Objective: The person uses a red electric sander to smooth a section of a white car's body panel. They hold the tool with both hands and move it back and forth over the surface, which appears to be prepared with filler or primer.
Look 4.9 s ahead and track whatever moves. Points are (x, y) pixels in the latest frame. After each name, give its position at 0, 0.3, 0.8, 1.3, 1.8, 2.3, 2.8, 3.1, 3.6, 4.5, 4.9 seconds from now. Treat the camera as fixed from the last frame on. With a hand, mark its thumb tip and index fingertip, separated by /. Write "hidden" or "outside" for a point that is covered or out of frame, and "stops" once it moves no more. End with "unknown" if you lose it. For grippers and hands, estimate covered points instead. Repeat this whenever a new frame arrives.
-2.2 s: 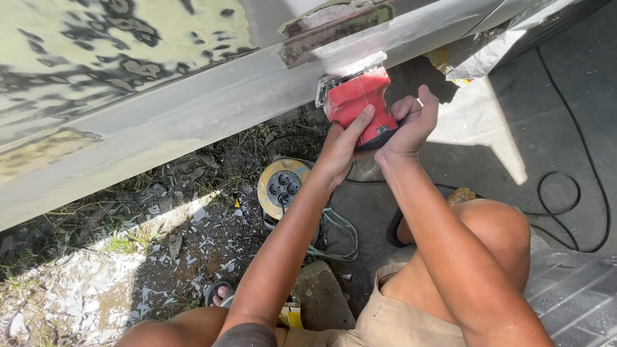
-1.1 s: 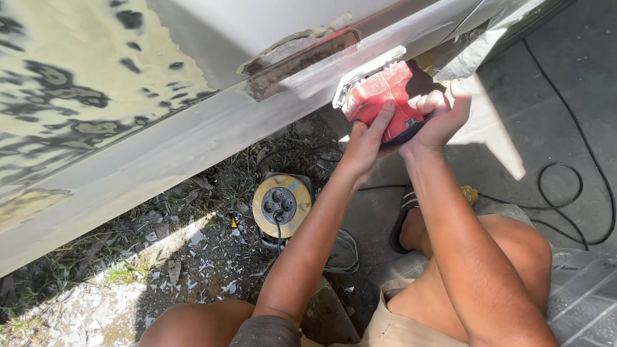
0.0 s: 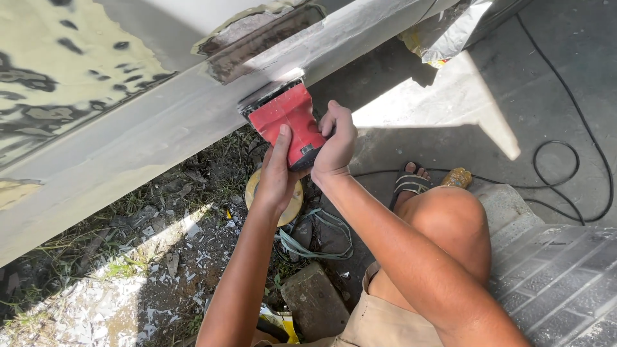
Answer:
red electric sander: (286, 120) (265, 132) (299, 115) (363, 78) (407, 52) (347, 79) (283, 113) (292, 110) (349, 81) (338, 110) (299, 127)
left hand: (286, 123)/(303, 131) (260, 137)/(282, 145) (295, 115)/(316, 127) (380, 95)/(372, 96) (416, 83)/(423, 93) (364, 101)/(370, 104) (289, 112)/(304, 123) (299, 110)/(314, 123) (359, 93)/(375, 99) (362, 110)/(365, 107) (316, 136)/(324, 139)
right hand: (333, 104)/(326, 136) (303, 122)/(303, 151) (347, 100)/(340, 132) (432, 67)/(411, 99) (489, 32)/(459, 63) (415, 71)/(403, 94) (335, 98)/(329, 129) (346, 93)/(337, 125) (425, 71)/(412, 99) (401, 82)/(390, 113) (346, 109)/(344, 136)

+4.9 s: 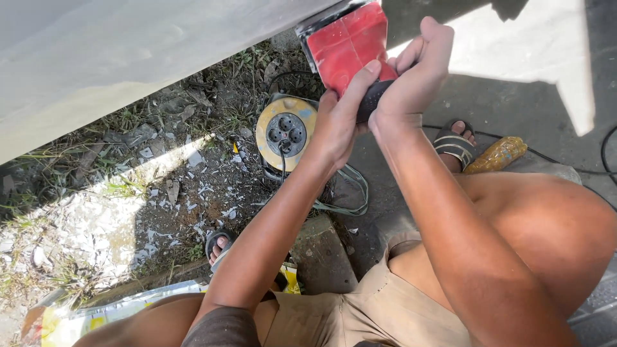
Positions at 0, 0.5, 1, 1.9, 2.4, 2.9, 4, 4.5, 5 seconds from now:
red electric sander: (349, 50) (383, 24) (397, 6) outside (425, 5) (361, 29) (421, 1) (336, 36) (360, 27)
left hand: (372, 69)/(377, 73) (427, 50)/(418, 52) (445, 29)/(447, 32) (541, 9)/(502, 34) (483, 31)/(463, 53) (399, 54)/(397, 55) (479, 34)/(462, 46) (368, 59)/(373, 50) (393, 48)/(398, 48)
right hand: (431, 30)/(415, 74) (496, 13)/(468, 62) outside/(503, 53) outside/(577, 32) outside/(525, 45) (480, 23)/(443, 74) (571, 2)/(516, 50) (431, 40)/(409, 80) (462, 29)/(435, 71)

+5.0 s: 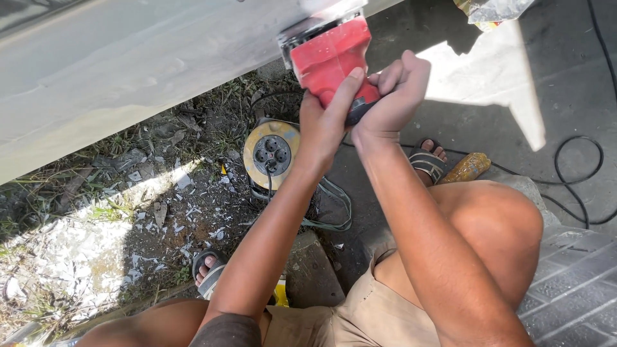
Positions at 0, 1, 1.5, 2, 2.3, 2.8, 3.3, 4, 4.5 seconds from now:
red electric sander: (332, 59) (389, 36) (343, 54) (398, 39) (369, 51) (362, 48) (351, 50) (375, 44) (389, 36)
left hand: (359, 75)/(364, 75) (438, 46)/(426, 70) (378, 63)/(377, 82) (447, 64)/(446, 63) (404, 101)/(376, 72) (401, 93)/(391, 64) (384, 101)/(378, 81) (413, 92)/(405, 79) (432, 82)/(420, 65)
right hand: (411, 60)/(394, 92) (518, 26)/(490, 64) (451, 46)/(420, 85) (539, 18)/(492, 66) (485, 42)/(456, 72) (479, 42)/(446, 71) (460, 55)/(436, 65) (477, 52)/(467, 80) (500, 41)/(487, 71)

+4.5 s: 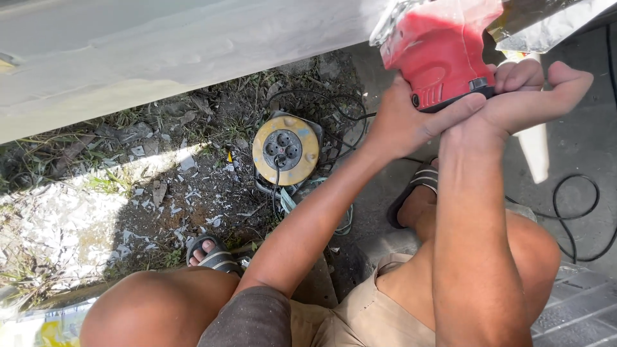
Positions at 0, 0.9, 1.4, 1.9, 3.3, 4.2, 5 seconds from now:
red electric sander: (440, 50) (418, 56) (366, 68) (348, 78) (409, 60) (393, 64) (391, 60)
left hand: (477, 103)/(462, 83) (459, 105)/(414, 82) (400, 121)/(367, 95) (372, 120)/(356, 107) (440, 109)/(403, 87) (422, 111)/(401, 88) (412, 112)/(393, 88)
right hand: (555, 73)/(534, 101) (517, 70)/(488, 109) (442, 78)/(426, 107) (406, 92)/(397, 117) (484, 71)/(468, 95) (462, 86)/(460, 105) (467, 83)/(461, 108)

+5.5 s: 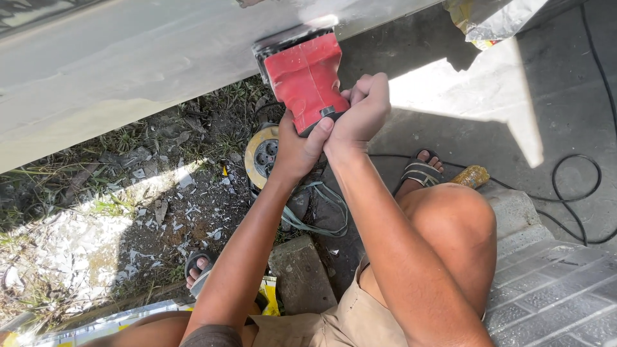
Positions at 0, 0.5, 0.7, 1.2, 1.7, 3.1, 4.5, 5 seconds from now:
red electric sander: (305, 77) (359, 57) (330, 71) (351, 53) (319, 69) (278, 77) (316, 61) (249, 91)
left hand: (330, 122)/(318, 109) (387, 104)/(377, 83) (358, 116)/(353, 95) (381, 98)/(375, 80) (347, 117)/(331, 99) (301, 128)/(307, 106) (358, 112)/(342, 92) (272, 140)/(273, 120)
right hand: (364, 86)/(366, 108) (429, 73)/(426, 93) (395, 85)/(390, 105) (439, 66)/(427, 83) (388, 77)/(381, 102) (340, 74)/(325, 97) (385, 82)/(352, 89) (267, 123)/(275, 129)

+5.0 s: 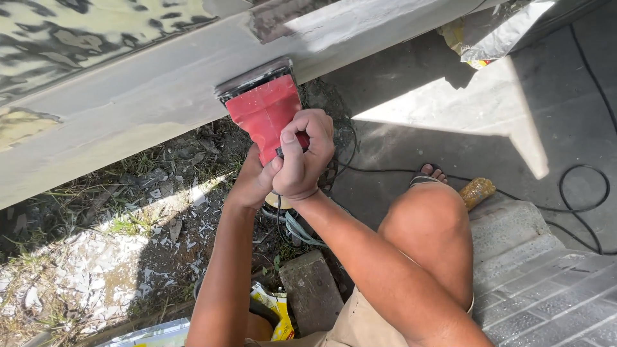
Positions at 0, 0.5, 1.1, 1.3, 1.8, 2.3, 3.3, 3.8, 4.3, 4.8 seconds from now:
red electric sander: (265, 110) (351, 84) (329, 101) (334, 96) (359, 86) (333, 89) (336, 80) (335, 81) (311, 93) (310, 91)
left hand: (285, 154)/(285, 137) (385, 119)/(372, 105) (353, 132)/(346, 122) (359, 131)/(351, 117) (391, 116)/(378, 107) (355, 129)/(355, 112) (360, 117)/(359, 100) (356, 116)/(354, 100) (325, 123)/(330, 119) (318, 129)/(331, 112)
right hand: (283, 136)/(289, 142) (392, 101)/(387, 91) (372, 108)/(357, 116) (378, 108)/(365, 112) (409, 98)/(402, 98) (369, 109)/(361, 111) (372, 99)/(366, 102) (374, 99)/(367, 105) (324, 115)/(337, 121) (333, 117)/(338, 121)

